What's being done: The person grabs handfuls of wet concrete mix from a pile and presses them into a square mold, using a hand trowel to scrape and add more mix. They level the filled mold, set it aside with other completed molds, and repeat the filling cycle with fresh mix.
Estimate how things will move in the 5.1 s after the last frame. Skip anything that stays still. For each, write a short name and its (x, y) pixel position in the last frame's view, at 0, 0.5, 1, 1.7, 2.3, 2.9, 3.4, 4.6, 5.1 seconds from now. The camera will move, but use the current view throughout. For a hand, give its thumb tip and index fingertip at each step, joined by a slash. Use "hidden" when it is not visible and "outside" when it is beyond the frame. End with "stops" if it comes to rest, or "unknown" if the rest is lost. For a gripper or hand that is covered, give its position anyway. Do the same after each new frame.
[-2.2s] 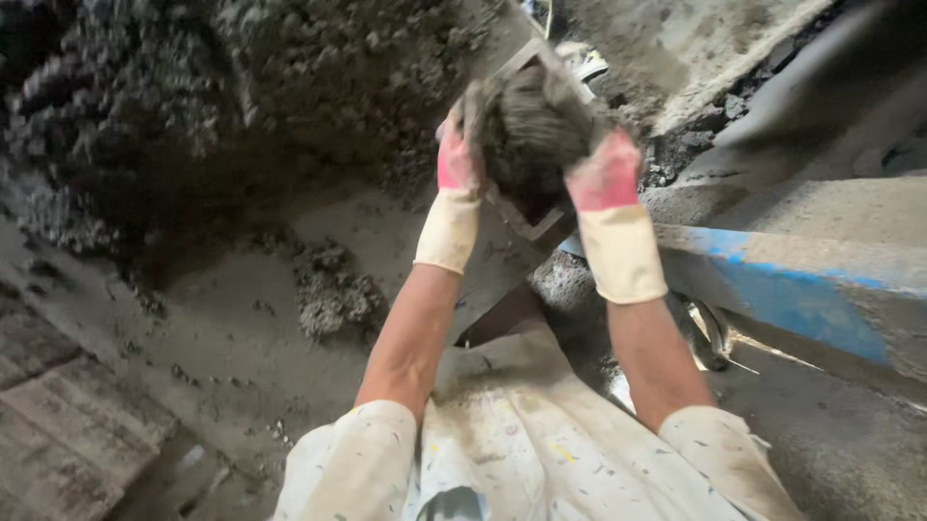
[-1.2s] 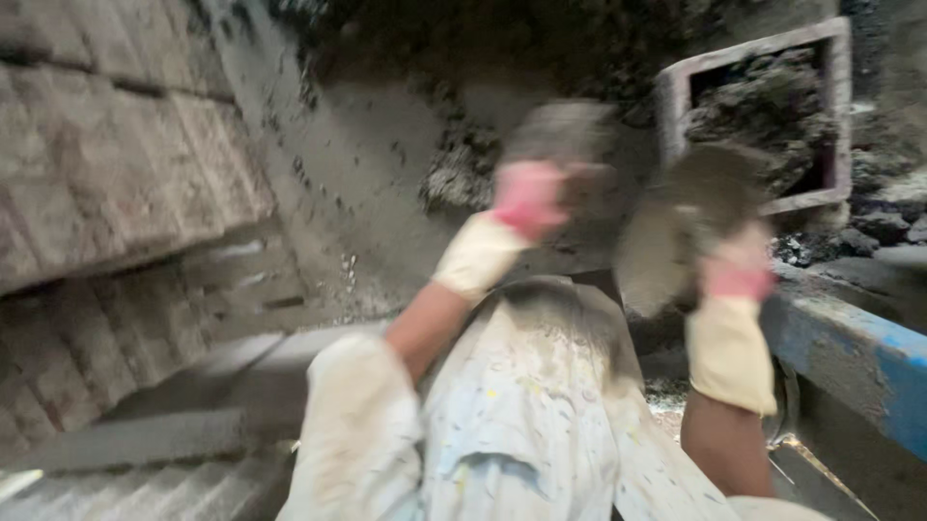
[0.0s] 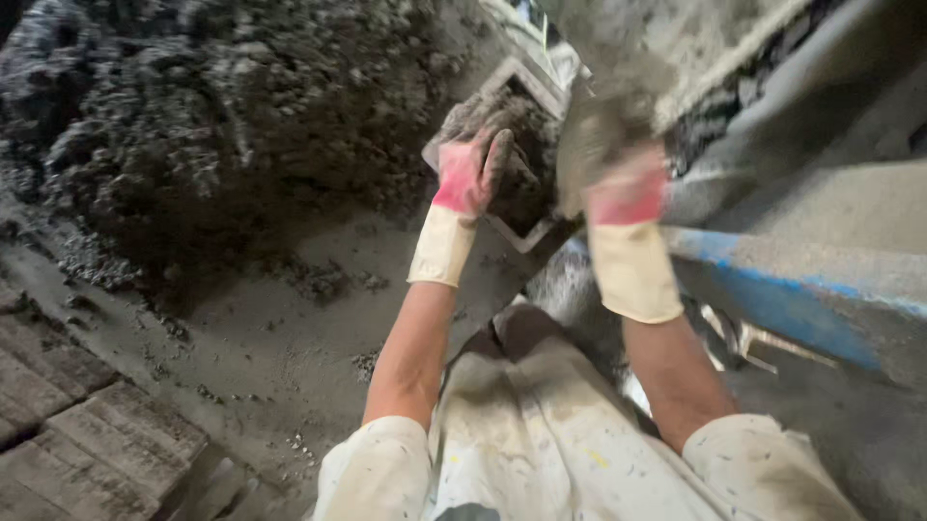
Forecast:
rounded metal hand trowel: (605, 133) (661, 199) (654, 240) (647, 317) (604, 279) (605, 287) (619, 231) (260, 131) (424, 164)
square mold with red interior: (510, 152) (510, 152) (510, 152) (510, 152) (510, 153) (603, 1) hidden hidden hidden
left hand: (524, 131)/(513, 100) (580, 147)/(579, 110) (517, 172)/(489, 137) (529, 103)/(500, 52) (471, 221)/(451, 198) (604, 32)/(576, 19) (458, 291)/(485, 278) outside outside
right hand: (608, 146)/(621, 114) (676, 207)/(695, 191) (665, 256)/(683, 245) (656, 324)/(674, 323) (626, 278)/(638, 274) (631, 283)/(640, 278) (635, 239)/(642, 234) (293, 134)/(258, 117) (430, 193)/(436, 153)

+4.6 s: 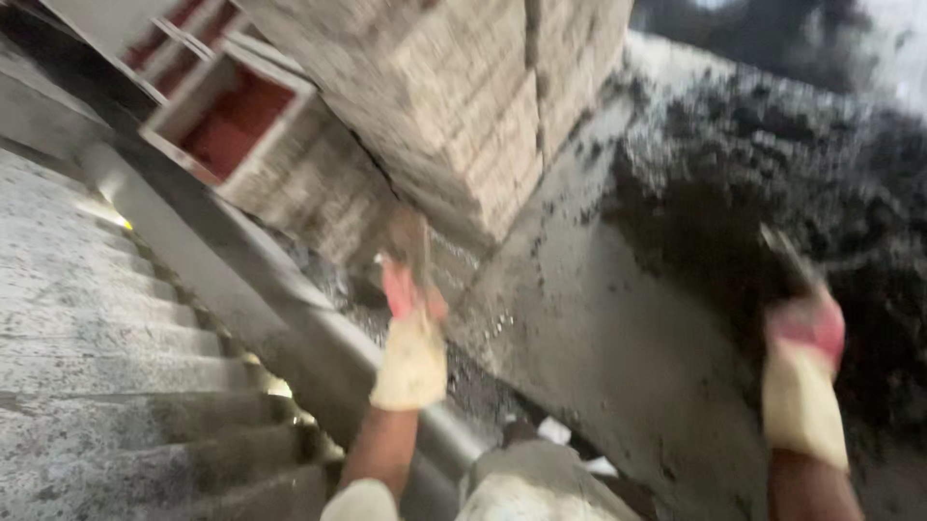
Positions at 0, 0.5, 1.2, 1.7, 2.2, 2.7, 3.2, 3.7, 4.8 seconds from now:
rounded metal hand trowel: (782, 275) (785, 420) outside outside outside outside outside (921, 413) outside
left hand: (406, 264)/(402, 235) outside (889, 434)/outside outside (704, 357)/(702, 352) (676, 319)/(673, 292) (670, 345)/(658, 309) (740, 326)/(713, 291) (908, 413)/outside
right hand: (791, 302)/(796, 272) (760, 430)/(795, 429) (743, 459)/(764, 422) outside outside outside outside outside/(919, 416) outside

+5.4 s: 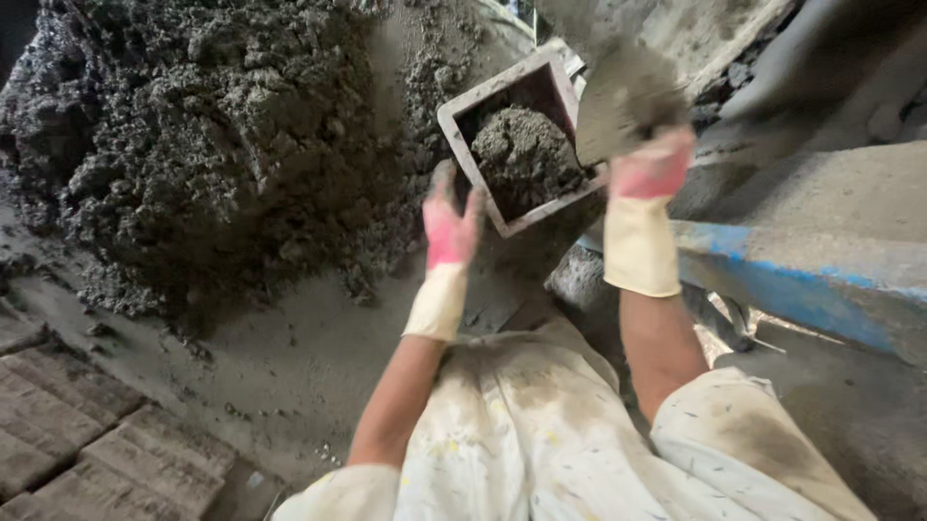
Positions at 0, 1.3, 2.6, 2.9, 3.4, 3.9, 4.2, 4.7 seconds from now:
rounded metal hand trowel: (629, 104) hidden (438, 133) (457, 196) (431, 161) (379, 294) (425, 304) (568, 132)
left hand: (489, 178)/(462, 152) (526, 203)/(507, 182) (345, 319)/(322, 302) (346, 294)/(303, 282) (302, 249)/(275, 237) (276, 277)/(299, 257) (300, 284)/(333, 253) (479, 88)/(526, 68)

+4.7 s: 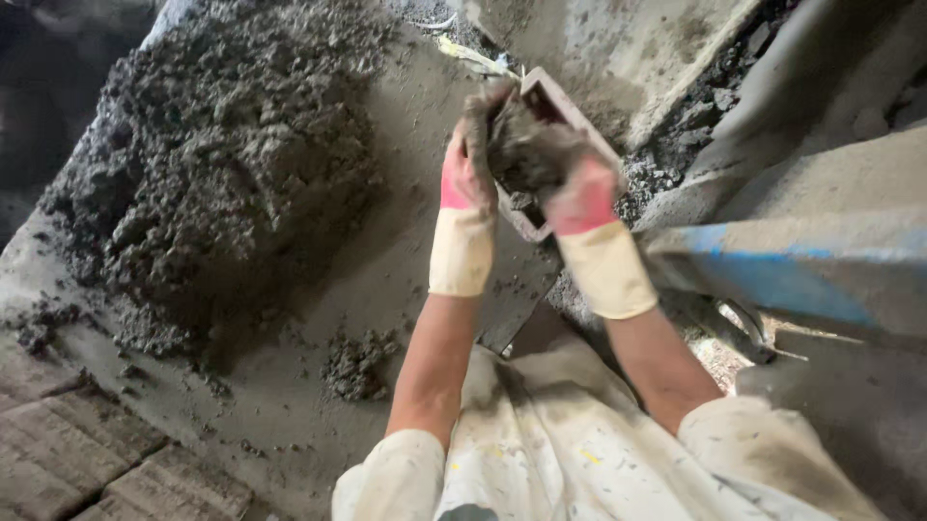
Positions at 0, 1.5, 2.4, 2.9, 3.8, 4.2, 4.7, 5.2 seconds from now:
rounded metal hand trowel: (550, 156) (571, 163) (648, 273) (639, 281) (605, 289) (599, 322) (593, 263) (512, 331)
square mold with red interior: (547, 152) (547, 152) (547, 152) (547, 152) (530, 156) (540, 125) outside outside
left hand: (461, 121)/(502, 103) (521, 168)/(492, 129) (612, 169)/(602, 127) (536, 149)/(526, 116) (534, 230)/(475, 199) (544, 135)/(499, 135) (536, 89)/(545, 91) (373, 446)/(382, 430)
right hand: (548, 170)/(544, 137) (560, 176)/(590, 147) (668, 297)/(688, 298) (653, 305)/(670, 304) (620, 312)/(631, 305) (625, 327)/(629, 319) (602, 276)/(606, 268) (531, 327)/(524, 323)

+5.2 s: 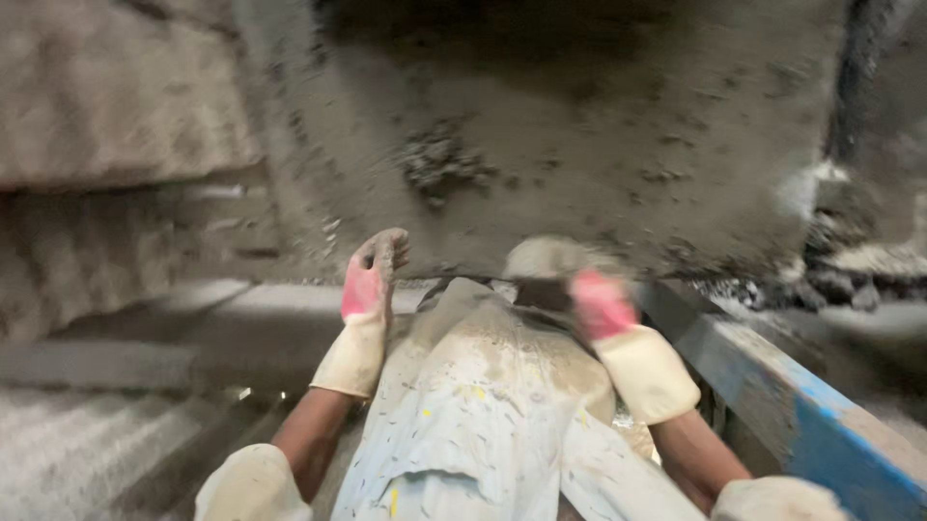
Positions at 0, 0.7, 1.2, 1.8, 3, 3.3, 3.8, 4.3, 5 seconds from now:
rounded metal hand trowel: (558, 275) (552, 56) (660, 206) (678, 301) outside outside outside outside outside
square mold with red interior: hidden outside outside (668, 130) (755, 127) stops
left hand: (394, 238)/(406, 233) outside outside (572, 191)/(568, 169) (445, 103)/(459, 92) outside outside outside outside
right hand: (575, 289)/(573, 280) (555, 72)/(557, 31) (647, 224)/(685, 222) (684, 312)/(723, 313) outside outside outside outside outside

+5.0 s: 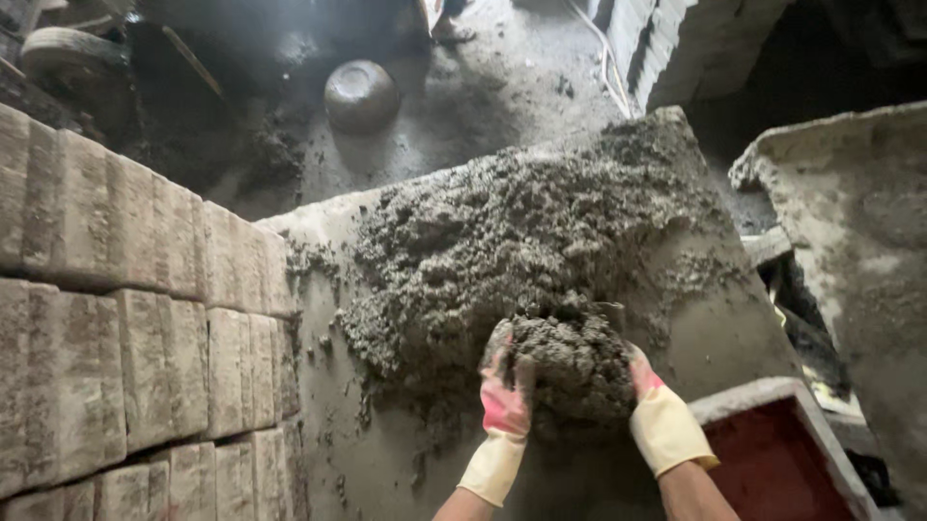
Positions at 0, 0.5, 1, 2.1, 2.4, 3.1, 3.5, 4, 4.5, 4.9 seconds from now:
rounded metal hand trowel: (614, 326) (570, 407) hidden outside (802, 494) outside outside outside outside outside
square mold with red interior: (775, 460) (775, 460) (775, 460) (775, 460) (775, 460) (775, 460) (775, 460) (775, 460) (775, 460) (777, 487)
left hand: (525, 359)/(508, 332) (456, 425)/(466, 407) (552, 441)/(561, 413) (761, 430)/(761, 404) (774, 428)/(804, 429) (701, 491)/(678, 427) outside/(790, 436) (818, 472)/(784, 430) (770, 503)/(742, 452) (712, 489)/(674, 443)
right hand: (611, 336)/(597, 328) (575, 428)/(555, 417) (674, 458)/(658, 441) outside (818, 477)/(811, 459) outside outside outside outside outside

